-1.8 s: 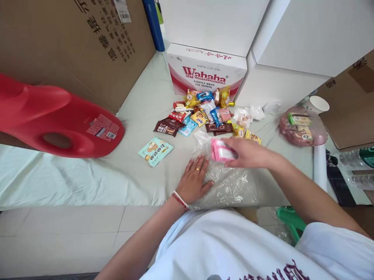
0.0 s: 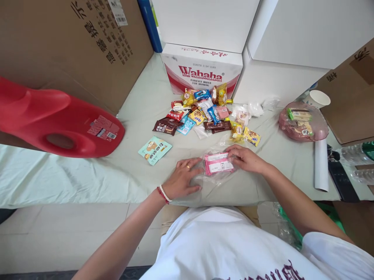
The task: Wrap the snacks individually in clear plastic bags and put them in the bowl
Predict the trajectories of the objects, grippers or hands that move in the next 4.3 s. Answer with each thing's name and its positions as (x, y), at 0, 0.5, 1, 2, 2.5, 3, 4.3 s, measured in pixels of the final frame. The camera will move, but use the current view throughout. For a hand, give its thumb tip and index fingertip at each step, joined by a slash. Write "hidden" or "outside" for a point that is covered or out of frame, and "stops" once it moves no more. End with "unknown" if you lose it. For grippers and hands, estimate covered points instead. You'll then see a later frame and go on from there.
clear plastic bag: (217, 165) (218, 164) (215, 160) (219, 156) (216, 153) (214, 156) (224, 159)
left hand: (202, 185)/(204, 172) (205, 179)/(202, 166) (193, 153)/(191, 157) (219, 165)/(226, 159) (217, 161)/(220, 155) (217, 160)/(218, 156) (221, 160)/(222, 163)
right hand: (230, 160)/(229, 161) (231, 155)/(233, 161) (230, 156)/(233, 157) (215, 142)/(212, 142) (214, 140)/(215, 139) (221, 150)/(221, 151) (221, 173)/(214, 172)

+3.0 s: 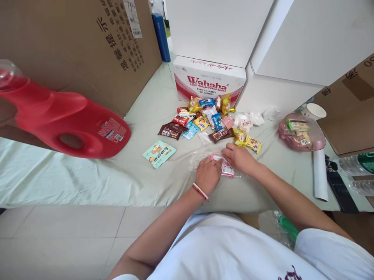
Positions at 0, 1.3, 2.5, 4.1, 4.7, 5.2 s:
pink and white snack packet: (224, 166) (228, 165) (215, 164) hidden (313, 137) (313, 137)
clear plastic bag: (217, 162) (228, 165) (215, 164) hidden (313, 137) (313, 137)
left hand: (220, 166)/(221, 162) (224, 166)/(224, 168) (216, 166)/(211, 161) (188, 180)/(185, 174) (183, 181)/(185, 180) (183, 181)/(185, 181)
right hand: (224, 155)/(224, 157) (224, 178)/(217, 177) (222, 164)/(217, 159) unknown

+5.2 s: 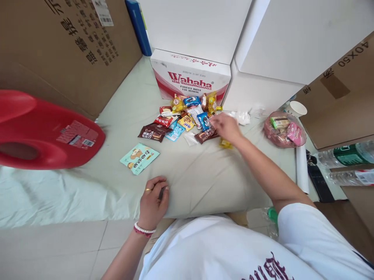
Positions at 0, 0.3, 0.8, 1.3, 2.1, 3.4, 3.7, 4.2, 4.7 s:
clear plastic bag: (191, 138) (189, 139) (190, 174) (199, 174) (204, 178) (220, 176) (202, 178) (201, 177) (201, 172)
left hand: (166, 188)/(169, 187) (164, 188)/(166, 188) (191, 175)/(189, 177) (190, 177)/(186, 182) (177, 168)/(174, 174) (206, 175)/(202, 181) (195, 169)/(195, 179) (192, 172)/(198, 174) (173, 171)/(180, 177)
right hand: (219, 122)/(215, 121) (193, 139)/(192, 140) (206, 170)/(211, 173) (210, 169)/(213, 172) (211, 168)/(211, 170) (237, 153)/(236, 151) (215, 170)/(212, 161) (204, 177)/(203, 173) (225, 171)/(228, 172)

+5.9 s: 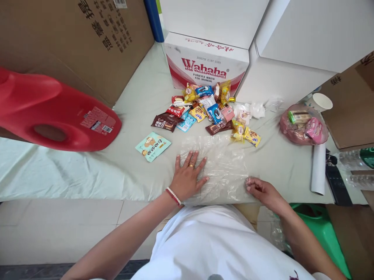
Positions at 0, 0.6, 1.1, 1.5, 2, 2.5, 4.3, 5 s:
clear plastic bag: (219, 167) (214, 172) (214, 172) (214, 172) (214, 172) (214, 172) (209, 158) (203, 164)
brown chocolate snack packet: (219, 128) (217, 125) (219, 125) (220, 124) (214, 162) (203, 166) (210, 165) (205, 164)
left hand: (207, 177)/(206, 159) (205, 182)/(205, 163) (206, 182)/(205, 164) (206, 182)/(200, 158) (197, 175)/(192, 157) (190, 172)/(189, 156) unknown
right hand: (251, 181)/(250, 181) (220, 128)/(214, 124) (222, 131)/(213, 121) (222, 130)/(217, 120) (217, 169)/(212, 158) (209, 171)/(206, 162) (218, 142)/(216, 135) (209, 165)/(208, 169)

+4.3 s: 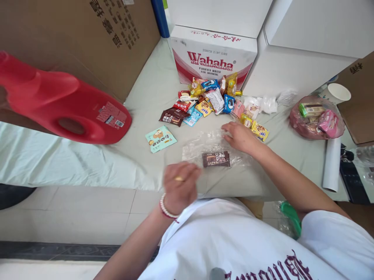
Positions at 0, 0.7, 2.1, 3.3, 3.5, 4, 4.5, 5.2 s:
clear plastic bag: (215, 152) (210, 157) (227, 158) (221, 152) (226, 155) (330, 121) (310, 118) (311, 122)
brown chocolate snack packet: (216, 159) (211, 158) (225, 158) (221, 152) (225, 155) (329, 121) (310, 119) (311, 122)
right hand: (225, 137)/(222, 129) (215, 159)/(215, 162) (235, 157)/(233, 151) (228, 156)/(222, 149) (227, 160)/(222, 153) (334, 121)/(340, 117) (313, 123)/(314, 122) unknown

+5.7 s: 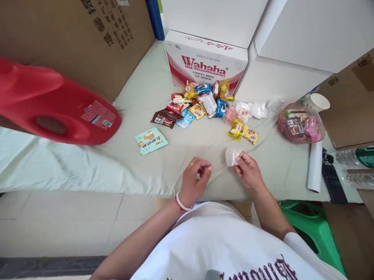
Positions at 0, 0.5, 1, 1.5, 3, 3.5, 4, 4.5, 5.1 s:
clear plastic bag: (233, 157) (225, 161) (224, 162) (217, 171) (215, 166) (216, 171) (218, 158) (211, 159) (209, 160)
left hand: (211, 167)/(211, 168) (226, 167)/(223, 169) (223, 164)/(219, 168) (208, 166)/(206, 170) (213, 171)/(208, 161) (209, 149)/(208, 159) (206, 151)/(214, 154) (198, 153)/(205, 150) (195, 152)/(202, 148)
right hand: (237, 157)/(238, 161) (229, 165)/(226, 166) (226, 167)/(227, 168) (246, 157)/(247, 160) (220, 167)/(222, 166) (230, 182)/(228, 183) (228, 158)/(230, 152) (228, 160)/(226, 162) (217, 164)/(219, 172)

